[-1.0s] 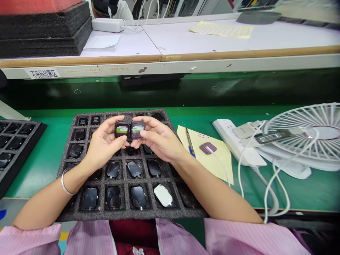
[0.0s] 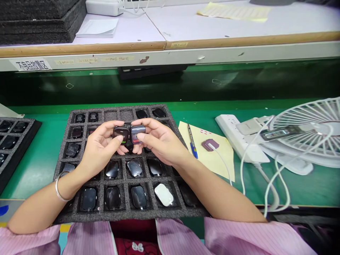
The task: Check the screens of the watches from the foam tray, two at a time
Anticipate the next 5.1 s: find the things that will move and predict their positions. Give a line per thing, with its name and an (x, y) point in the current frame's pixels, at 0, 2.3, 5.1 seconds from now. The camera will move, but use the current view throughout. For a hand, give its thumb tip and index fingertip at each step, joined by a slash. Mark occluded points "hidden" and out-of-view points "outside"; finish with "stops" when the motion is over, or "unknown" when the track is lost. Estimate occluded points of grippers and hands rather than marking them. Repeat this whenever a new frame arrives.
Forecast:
black square smartwatch: (121, 135) (112, 220) (125, 133)
left hand: (126, 137)/(123, 124) (96, 202)/(100, 194) (122, 135)/(126, 125)
right hand: (134, 137)/(132, 125) (145, 121)/(135, 122) unknown

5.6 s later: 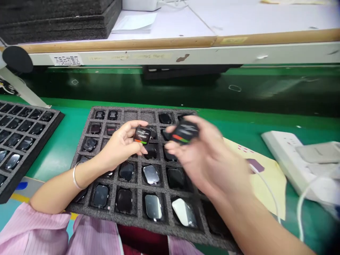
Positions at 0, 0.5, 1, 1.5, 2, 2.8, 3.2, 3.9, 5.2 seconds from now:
black square smartwatch: (142, 135) (140, 136) (142, 137) (142, 138) (136, 137) (129, 113) (130, 113) (134, 114) (134, 114)
black square smartwatch: (184, 132) (165, 138) (166, 140) (167, 141) (165, 144) (145, 113) (152, 116) stops
dark square smartwatch: (165, 118) (165, 118) (165, 118) (165, 118) (165, 118) (165, 118) (165, 118) (150, 131) (133, 140)
dark purple square smartwatch: (184, 117) (184, 117) (184, 117) (184, 117) (184, 117) (184, 117) (184, 117) (172, 132) (151, 145)
left hand: (142, 149)/(146, 126) (147, 147)/(144, 127) (148, 146)/(144, 128) (147, 145)/(144, 129) (146, 135)/(140, 129) (130, 120)/(131, 109) (149, 114)/(148, 108) (163, 123)/(152, 121) (142, 145)/(139, 132)
right hand: (177, 122)/(166, 127) (154, 146)/(154, 128) (157, 145)/(154, 130) (156, 142)/(154, 131) (156, 137)/(153, 133) (142, 120)/(140, 109) (174, 110)/(173, 106) (164, 127)/(163, 129) (157, 150)/(142, 138)

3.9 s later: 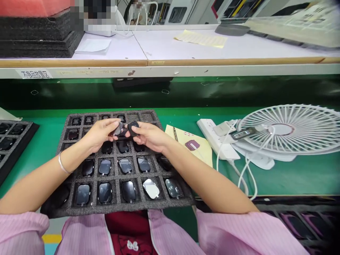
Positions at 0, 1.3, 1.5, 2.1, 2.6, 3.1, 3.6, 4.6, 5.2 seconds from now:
dark square smartwatch: (119, 130) (107, 139) (107, 140) (106, 140) (104, 139) (105, 138) (105, 138) (105, 138) (109, 137)
dark purple square smartwatch: (133, 128) (119, 140) (119, 141) (121, 140) (122, 139) (123, 137) (123, 138) (125, 137) (127, 135)
left hand: (126, 122)/(120, 122) (114, 142)/(112, 132) (113, 142)/(111, 132) (110, 142)/(110, 131) (110, 141)/(109, 129) (110, 141)/(109, 128) (111, 141)/(109, 129) (111, 142)/(110, 128) (111, 131)/(110, 127)
right hand: (128, 125)/(129, 128) (122, 142)/(114, 137) (122, 143)/(114, 137) (123, 143)/(116, 135) (126, 142)/(117, 133) (127, 140)/(118, 131) (128, 140)/(118, 132) (130, 140)/(118, 134) (128, 129)/(122, 130)

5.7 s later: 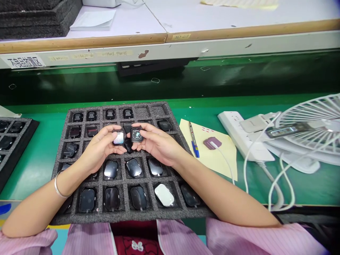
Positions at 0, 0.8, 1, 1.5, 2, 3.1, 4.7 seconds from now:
dark square smartwatch: (118, 137) (119, 139) (119, 139) (118, 139) (122, 141) (121, 140) (117, 170)
left hand: (122, 133)/(120, 129) (123, 145)/(121, 131) (126, 145)/(122, 133) (121, 147)/(120, 131) (123, 138)/(123, 132) (125, 142)/(122, 133) (131, 204)/(132, 148)
right hand: (135, 133)/(133, 126) (131, 144)/(130, 130) (131, 146)/(130, 131) (134, 147)/(131, 128) (131, 140)/(133, 132) (132, 144)/(131, 132) unknown

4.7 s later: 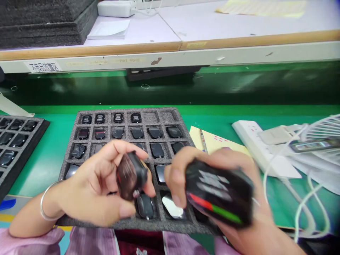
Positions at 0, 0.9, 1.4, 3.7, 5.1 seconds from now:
dark square smartwatch: (132, 176) (124, 138) (121, 139) (126, 132) (133, 139)
dark purple square smartwatch: hidden (148, 141) (151, 137) (174, 143) (148, 142)
left hand: (146, 213)/(147, 155) (140, 151)/(122, 127) (135, 156)/(126, 130) (136, 143)/(127, 125) (135, 142)/(133, 131)

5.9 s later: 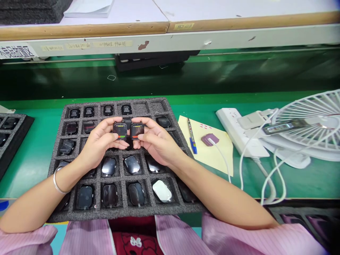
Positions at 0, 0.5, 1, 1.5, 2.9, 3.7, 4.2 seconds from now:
dark square smartwatch: (121, 130) (121, 128) (118, 120) (111, 139) (108, 123) (109, 127) (109, 129)
dark purple square smartwatch: (137, 131) (137, 128) (137, 120) (142, 127) (124, 122) (124, 126) (125, 128)
left hand: (121, 136)/(121, 121) (119, 134)/(121, 115) (113, 126)/(118, 103) (102, 157)/(110, 107) (113, 134)/(108, 113) (116, 135)/(109, 118) (117, 132)/(109, 120)
right hand: (136, 138)/(132, 122) (137, 137)/(133, 118) (140, 119)/(134, 107) (152, 106)/(135, 109) (125, 133)/(119, 112) (127, 137)/(120, 117) (122, 132)/(120, 119)

